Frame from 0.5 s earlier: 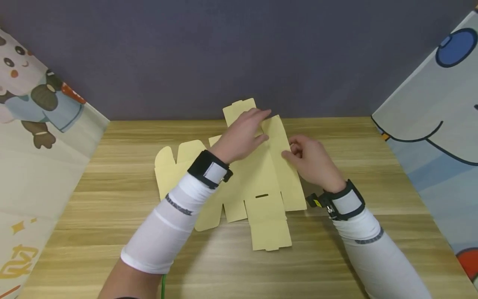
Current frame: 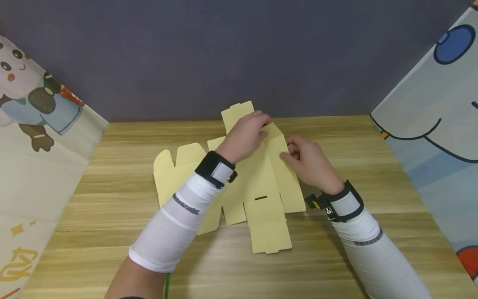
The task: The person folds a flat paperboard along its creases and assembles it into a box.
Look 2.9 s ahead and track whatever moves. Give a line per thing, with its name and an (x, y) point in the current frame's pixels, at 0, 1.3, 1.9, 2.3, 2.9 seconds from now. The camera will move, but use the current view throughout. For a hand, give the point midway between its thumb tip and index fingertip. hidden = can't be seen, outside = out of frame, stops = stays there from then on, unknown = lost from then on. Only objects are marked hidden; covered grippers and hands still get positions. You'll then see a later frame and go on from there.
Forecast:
left hand: (272, 127) (277, 144) (234, 130) (228, 142) (232, 149)

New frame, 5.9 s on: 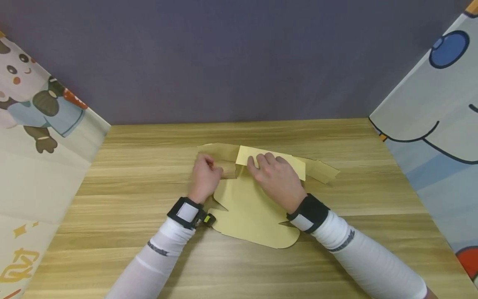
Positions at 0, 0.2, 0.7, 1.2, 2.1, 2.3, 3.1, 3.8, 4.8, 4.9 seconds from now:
yellow paperboard box: (260, 189) (260, 190) (260, 190) (260, 190) (261, 191) (261, 190) (250, 194) (238, 197) stops
left hand: (217, 165) (206, 157) (212, 164) (221, 177) (242, 175) (237, 171) (238, 164) (232, 158) (232, 155) (238, 154)
right hand: (259, 162) (259, 162) (259, 161) (259, 161) (265, 161) (270, 162) (259, 172) (247, 180) (253, 177) (256, 174)

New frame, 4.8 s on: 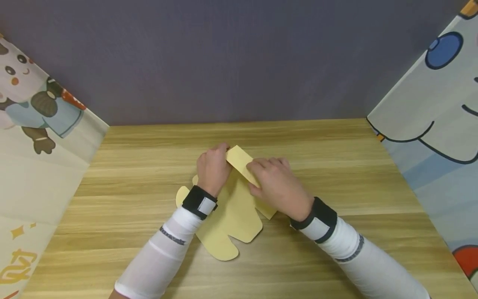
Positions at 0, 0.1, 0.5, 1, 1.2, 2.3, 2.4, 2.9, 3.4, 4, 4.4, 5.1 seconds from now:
yellow paperboard box: (236, 198) (237, 198) (244, 192) (248, 173) (248, 163) (273, 154) (271, 154) (268, 155) (269, 155) (269, 156) stops
left hand: (230, 155) (236, 154) (245, 159) (226, 140) (222, 135) (236, 151) (236, 150) stops
right hand: (251, 177) (254, 174) (260, 161) (262, 176) (268, 163) (277, 127) (274, 131) (270, 139) (265, 127) (247, 123) (246, 136) (243, 138)

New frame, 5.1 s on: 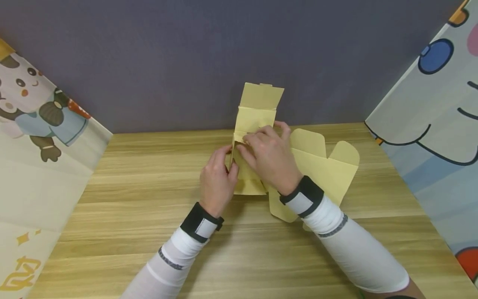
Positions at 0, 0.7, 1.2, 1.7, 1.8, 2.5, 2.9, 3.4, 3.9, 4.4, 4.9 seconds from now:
yellow paperboard box: (272, 162) (272, 162) (271, 165) (270, 169) (270, 169) (271, 175) (271, 176) (274, 178) (272, 181) stops
left hand: (234, 154) (233, 155) (231, 154) (229, 151) (228, 151) (229, 155) (230, 155) (235, 158) (235, 163) (236, 171) (236, 171)
right hand: (244, 142) (281, 92) (274, 110) (266, 128) (266, 131) (261, 157) (258, 158) (258, 151) (263, 154) (260, 158) (259, 154)

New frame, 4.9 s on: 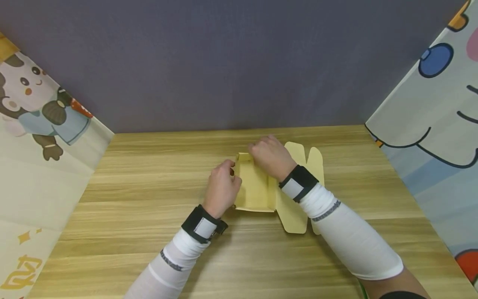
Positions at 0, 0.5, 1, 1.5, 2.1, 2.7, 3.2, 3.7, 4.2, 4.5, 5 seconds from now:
yellow paperboard box: (272, 184) (272, 184) (270, 186) (269, 172) (260, 149) (256, 156) (253, 166) stops
left hand: (237, 172) (237, 171) (244, 158) (236, 157) (223, 153) (232, 167) (229, 176) (227, 180) (223, 169) (217, 151) (217, 151)
right hand: (261, 155) (259, 153) (252, 160) (259, 154) (276, 178) (284, 169) (281, 178) (279, 182) (278, 183) (278, 183) (279, 179)

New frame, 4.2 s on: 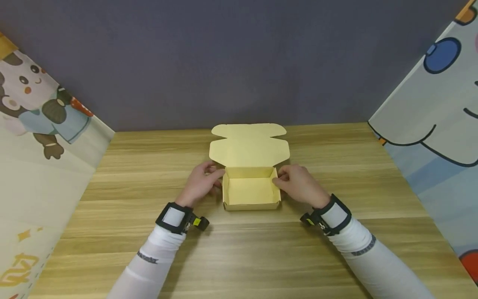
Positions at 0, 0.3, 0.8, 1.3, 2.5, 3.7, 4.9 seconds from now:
yellow paperboard box: (250, 171) (250, 171) (250, 168) (250, 167) (250, 158) (251, 161) (250, 174)
left hand: (222, 167) (216, 149) (215, 149) (216, 150) (220, 146) (227, 162) (218, 166)
right hand: (277, 182) (277, 182) (278, 178) (292, 147) (282, 140) (277, 159) (284, 166)

